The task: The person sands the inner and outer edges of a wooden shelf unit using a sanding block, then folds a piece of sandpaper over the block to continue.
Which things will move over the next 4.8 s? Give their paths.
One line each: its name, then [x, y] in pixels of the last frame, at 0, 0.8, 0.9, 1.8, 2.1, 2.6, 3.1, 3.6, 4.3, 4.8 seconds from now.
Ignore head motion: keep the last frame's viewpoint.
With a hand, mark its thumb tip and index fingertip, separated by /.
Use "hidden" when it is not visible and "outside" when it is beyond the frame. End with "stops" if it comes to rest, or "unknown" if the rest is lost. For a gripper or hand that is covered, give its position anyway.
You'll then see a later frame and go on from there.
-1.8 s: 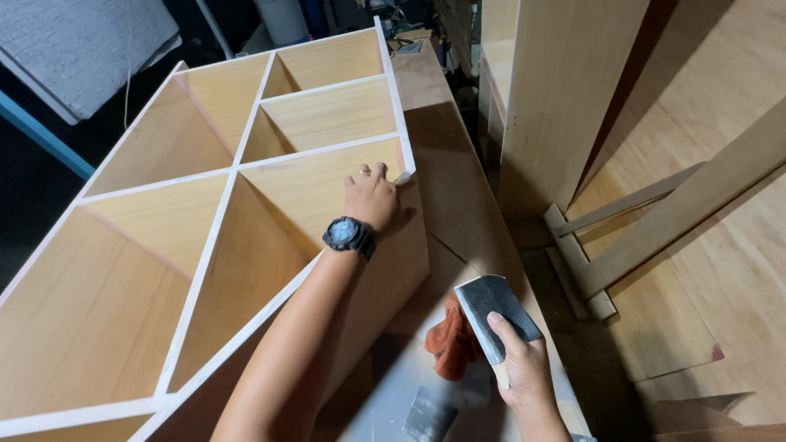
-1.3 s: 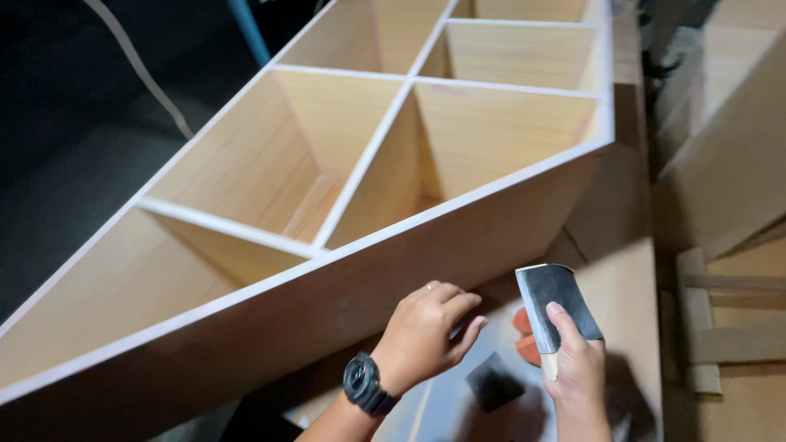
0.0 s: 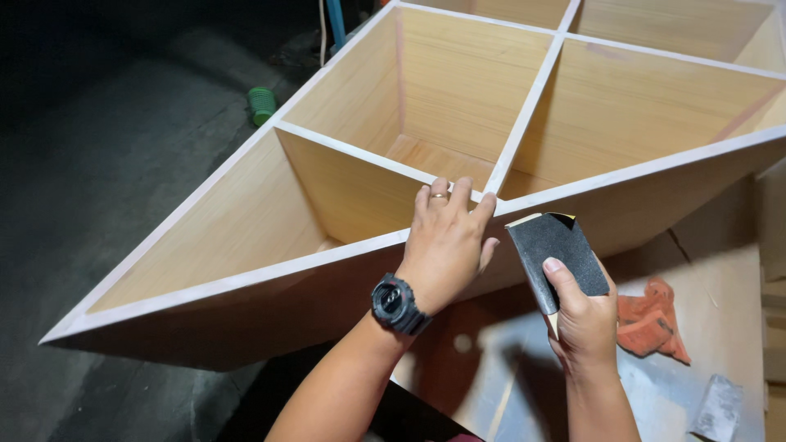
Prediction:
wooden sanding block wrapped in black sandpaper: [556, 264] [571, 214] [562, 223] [517, 303] [489, 321] [467, 314] [530, 275] [547, 251] [539, 196] [525, 197]
left hand: [492, 242]/[487, 199] [493, 223]/[487, 209] [504, 237]/[500, 221] [512, 319]/[497, 306] [483, 328]/[477, 330] [471, 320]/[455, 320] [521, 282]/[509, 281] [535, 256]/[509, 241] [467, 160]/[446, 141] [493, 174]/[484, 187]
right hand: [550, 259]/[556, 238] [562, 212]/[567, 213] [557, 216]/[554, 224] [513, 302]/[517, 299] [475, 328]/[484, 338] [479, 313]/[479, 319] [543, 281]/[536, 288] [555, 260]/[548, 261] [547, 204]/[545, 195] [532, 200]/[534, 212]

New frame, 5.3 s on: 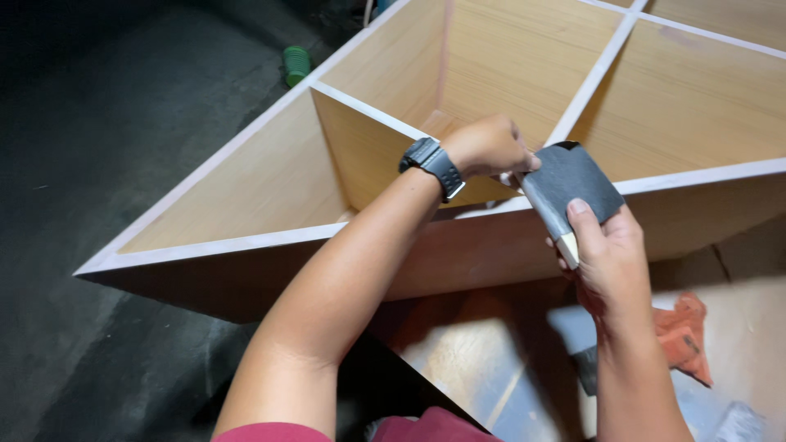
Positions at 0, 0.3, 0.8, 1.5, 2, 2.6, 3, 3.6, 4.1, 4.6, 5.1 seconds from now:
wooden sanding block wrapped in black sandpaper: [571, 193] [569, 192] [567, 188] [562, 196] [560, 190] [552, 182] [560, 186] [561, 184] [563, 201] [558, 196] [565, 186]
left hand: [537, 166]/[519, 174] [542, 162]/[528, 168] [541, 163]/[528, 163] [534, 168]/[528, 169] [535, 165]/[529, 166] [535, 163]/[530, 164] [535, 163]/[532, 163] [539, 165]/[535, 166] [536, 169]/[528, 168] [529, 173]/[522, 174] [529, 162]/[520, 164]
right hand: [576, 199]/[575, 197] [571, 200]/[572, 205] [572, 195]/[571, 203] [568, 202]/[566, 214] [566, 200]/[562, 213] [563, 185]/[556, 197] [565, 193]/[558, 207] [568, 192]/[561, 209] [564, 201]/[563, 215] [564, 200]/[560, 211] [577, 196]/[615, 163]

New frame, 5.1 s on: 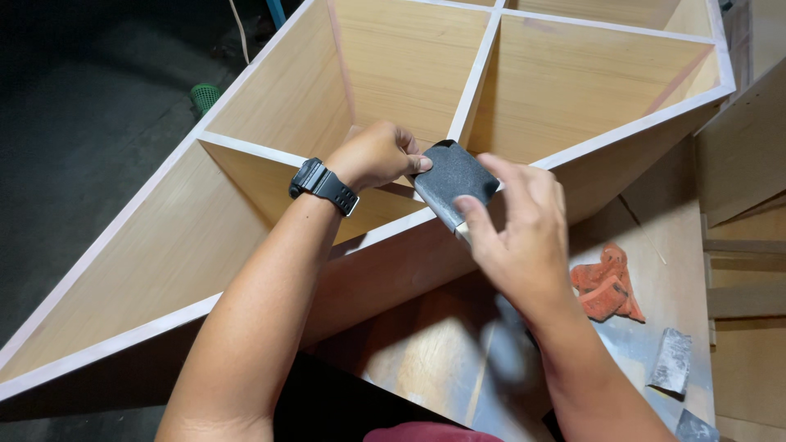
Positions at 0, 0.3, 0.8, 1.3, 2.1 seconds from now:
wooden sanding block wrapped in black sandpaper: [456, 185] [443, 177] [440, 179] [435, 176] [456, 195]
left hand: [424, 167]/[417, 170] [422, 165]/[417, 168] [423, 170]/[418, 171] [425, 173]/[419, 176] [441, 171]/[438, 161]
right hand: [460, 198]/[485, 160] [427, 204]/[438, 183] [427, 204]/[430, 194] [423, 203]/[428, 185] [472, 204]/[515, 165]

